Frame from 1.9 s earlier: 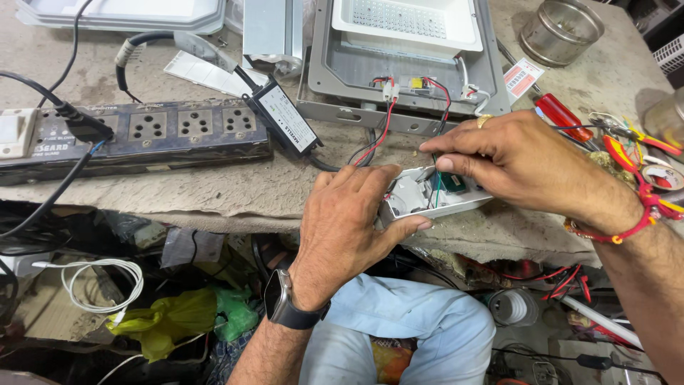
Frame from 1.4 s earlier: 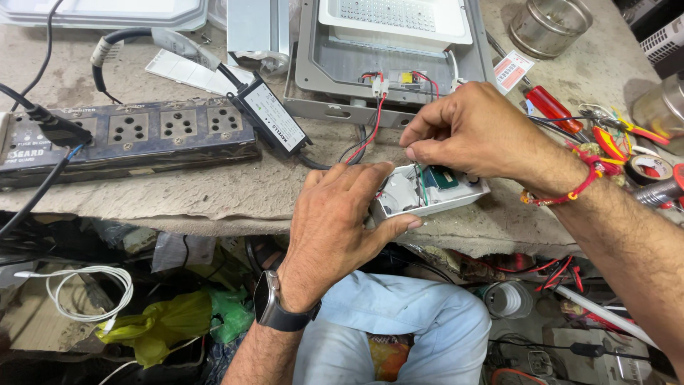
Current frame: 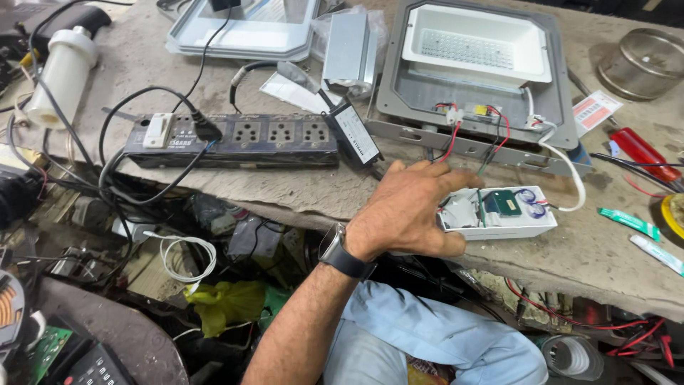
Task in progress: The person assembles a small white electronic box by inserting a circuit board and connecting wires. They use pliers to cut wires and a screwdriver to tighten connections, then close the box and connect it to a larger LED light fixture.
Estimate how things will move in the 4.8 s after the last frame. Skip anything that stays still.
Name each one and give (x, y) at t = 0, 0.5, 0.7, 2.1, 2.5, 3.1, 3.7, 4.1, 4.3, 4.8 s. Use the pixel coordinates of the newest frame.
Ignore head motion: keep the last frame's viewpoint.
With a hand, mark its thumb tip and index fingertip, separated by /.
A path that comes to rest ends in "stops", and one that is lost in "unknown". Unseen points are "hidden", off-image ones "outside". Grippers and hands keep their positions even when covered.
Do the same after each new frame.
small white electronic box: (495, 213) (496, 213) (496, 212) (490, 221) (490, 220) (490, 235) (476, 234) (447, 243) (461, 246) (478, 248)
flat white box lid: hidden hidden hidden hidden hidden (493, 218) (481, 216) (459, 229) (471, 224) (487, 228)
grey metal driver casing: (349, 49) (349, 49) (349, 49) hidden (348, 79) stops
white sleeved cable: (572, 171) (572, 171) (572, 171) (572, 171) (572, 171) (572, 171) (572, 171) (572, 171) (572, 171) (585, 178)
left hand: (456, 246)/(475, 183) (455, 246)/(474, 185) (456, 246)/(474, 185) (445, 258)/(465, 197) (445, 252)/(468, 190) (454, 267)/(473, 190) (463, 271)/(470, 190) (459, 208)/(459, 205) (454, 213)/(456, 203) (449, 221)/(467, 193)
right hand: (524, 349)/(537, 312) (500, 368)/(504, 321) (455, 297)/(456, 251) unknown

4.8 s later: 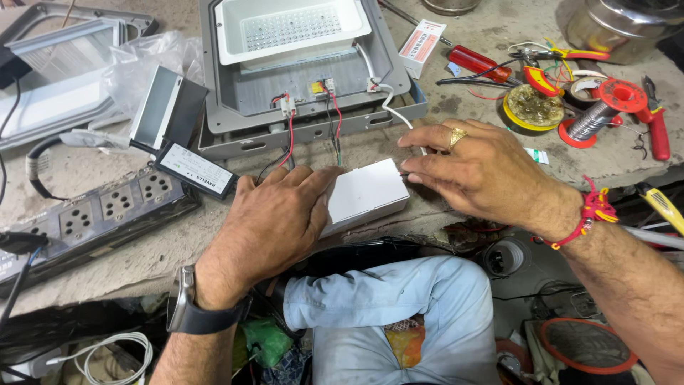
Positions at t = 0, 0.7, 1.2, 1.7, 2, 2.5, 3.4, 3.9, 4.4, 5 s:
small white electronic box: (361, 214) (360, 211) (366, 200) (368, 204) (369, 201) (352, 209) (345, 199) (337, 199) (356, 192) (347, 179)
flat white box lid: (361, 192) (359, 196) (362, 186) (363, 191) (364, 187) (345, 191) (336, 185) (328, 181) (349, 175) (339, 163)
white sleeved cable: (400, 117) (418, 125) (383, 115) stops
left hand: (322, 203)/(332, 168) (340, 203)/(333, 173) (362, 207)/(338, 161) (373, 223)/(337, 152) (370, 220)/(333, 155) (328, 231)/(310, 213) (343, 218)/(319, 205) (329, 219)/(317, 187) (361, 224)/(330, 174) (334, 192)/(320, 151)
right hand: (416, 181)/(408, 167) (412, 198)/(404, 177) (384, 210)/(372, 167) (385, 226)/(376, 174) (388, 211)/(376, 170) (388, 212)/(382, 173) (370, 221)/(360, 175) (337, 230)/(337, 177) (359, 227)/(356, 174) (377, 184)/(346, 141)

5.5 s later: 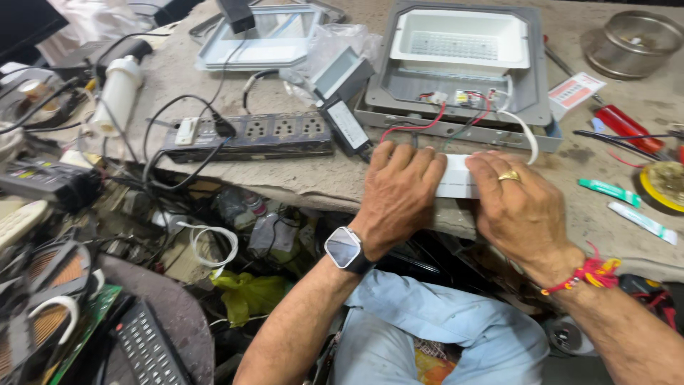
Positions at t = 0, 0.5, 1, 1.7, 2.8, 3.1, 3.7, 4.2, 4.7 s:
small white electronic box: (456, 186) (458, 188) (464, 186) (450, 185) (445, 177) (434, 169) (443, 177) (440, 171) (445, 178)
flat white box lid: (456, 168) (460, 168) (462, 164) (455, 164) (443, 156) (435, 150) (443, 157) (443, 152) (448, 158)
white sleeved cable: (527, 130) (527, 130) (527, 130) (527, 130) (527, 130) (527, 130) (495, 119) (485, 119) (478, 122)
left hand: (426, 181)/(439, 157) (433, 190)/(443, 156) (429, 184)/(438, 161) (419, 200)/(435, 155) (417, 196)/(434, 142) (418, 193)/(434, 147) (422, 195)/(442, 150) (420, 195)/(452, 133) (420, 195)/(454, 142)
right hand: (492, 189)/(474, 159) (472, 197)/(482, 164) (472, 197)/(488, 163) (483, 206)/(497, 156) (435, 207)/(469, 151) (479, 181)/(484, 141) (481, 162)/(512, 132) (468, 183)/(506, 143) (483, 173)/(517, 120)

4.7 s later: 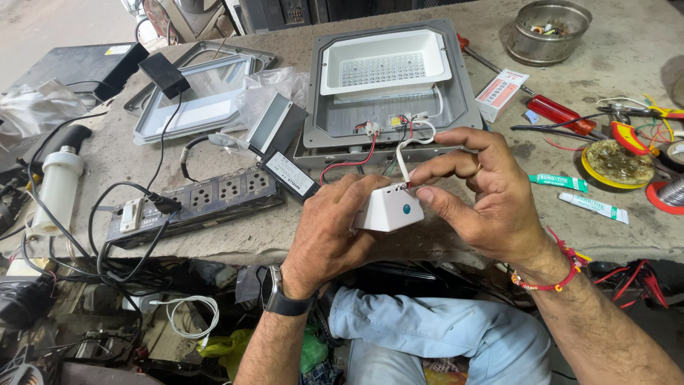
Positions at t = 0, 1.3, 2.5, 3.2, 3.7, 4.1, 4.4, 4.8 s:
small white electronic box: (389, 210) (383, 217) (370, 223) (382, 229) (394, 234) (418, 210) (426, 222) (425, 229)
flat white box lid: (387, 189) (377, 199) (364, 204) (377, 209) (390, 215) (411, 192) (414, 201) (402, 193)
white sleeved cable: (401, 155) (400, 161) (395, 163) (395, 163) (409, 173) (425, 154) (431, 174) (431, 174)
left hand: (371, 230)/(387, 175) (365, 231)/(376, 189) (357, 235)/(368, 197) (371, 240)/(383, 200) (373, 244)/(392, 201) (399, 225)/(413, 179) (410, 228)/(421, 189) (416, 229)/(425, 193)
right hand: (424, 197)/(441, 140) (385, 247)/(417, 184) (399, 237)/(396, 190) (411, 219)/(425, 183) (400, 254)/(436, 186) (425, 226)/(455, 189) (430, 237)/(463, 197) (430, 248)/(465, 201)

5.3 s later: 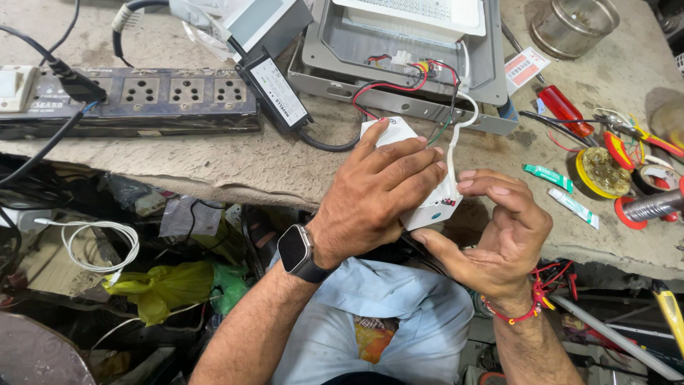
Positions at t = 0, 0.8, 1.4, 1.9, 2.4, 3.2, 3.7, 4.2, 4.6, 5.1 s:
small white electronic box: (427, 205) (431, 210) (427, 200) (429, 198) (429, 189) (433, 185) (442, 175) (443, 176) (444, 169) (444, 157)
flat white box lid: (411, 155) (414, 154) (430, 180) (429, 177) (420, 163) (439, 162) (451, 150) (450, 153) (448, 146) (445, 140)
white sleeved cable: (454, 139) (456, 144) (445, 139) (446, 137) (445, 133) (485, 116) (506, 111) (497, 113) (497, 105) (506, 120)
left hand: (418, 197)/(443, 168) (423, 196)/(446, 168) (413, 194)/(446, 137) (417, 193)/(439, 143) (415, 194)/(443, 144) (417, 190)/(441, 122) (449, 203)/(449, 119) (467, 210)/(450, 133) (461, 199)/(446, 128) (460, 181)/(446, 124)
right hand: (418, 235)/(495, 189) (460, 208)/(473, 197) (460, 183)/(453, 183) (462, 182)/(454, 183) (448, 214)/(448, 173) (478, 185)/(474, 159) (501, 175)/(489, 156) (486, 172)/(493, 157) (490, 157)/(490, 143) (474, 184)/(485, 158)

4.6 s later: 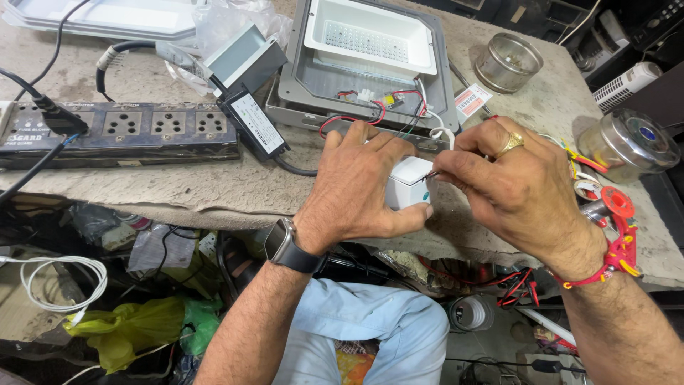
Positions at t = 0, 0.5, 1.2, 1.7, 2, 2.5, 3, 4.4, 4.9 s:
flat white box lid: (409, 169) (407, 164) (398, 168) (398, 168) (399, 168) (397, 162) (402, 159) (404, 173) (405, 176)
white sleeved cable: (446, 134) (454, 146) (439, 137) (439, 138) (440, 135) (429, 115) (423, 103) (439, 140) (434, 149)
left hand: (424, 215)/(407, 153) (421, 199)/(406, 150) (413, 203)/(406, 155) (413, 204)/(404, 153) (414, 206)/(403, 155) (416, 207)/(403, 156) (434, 222)/(397, 160) (422, 220)/(402, 163) (419, 221)/(402, 162)
right hand: (445, 177)/(443, 165) (434, 201)/(440, 178) (409, 195)/(431, 191) (410, 197)/(425, 187) (419, 211)/(428, 181) (425, 166)/(432, 156) (422, 160)/(426, 148) (428, 196)/(433, 188) (429, 199)/(433, 190)

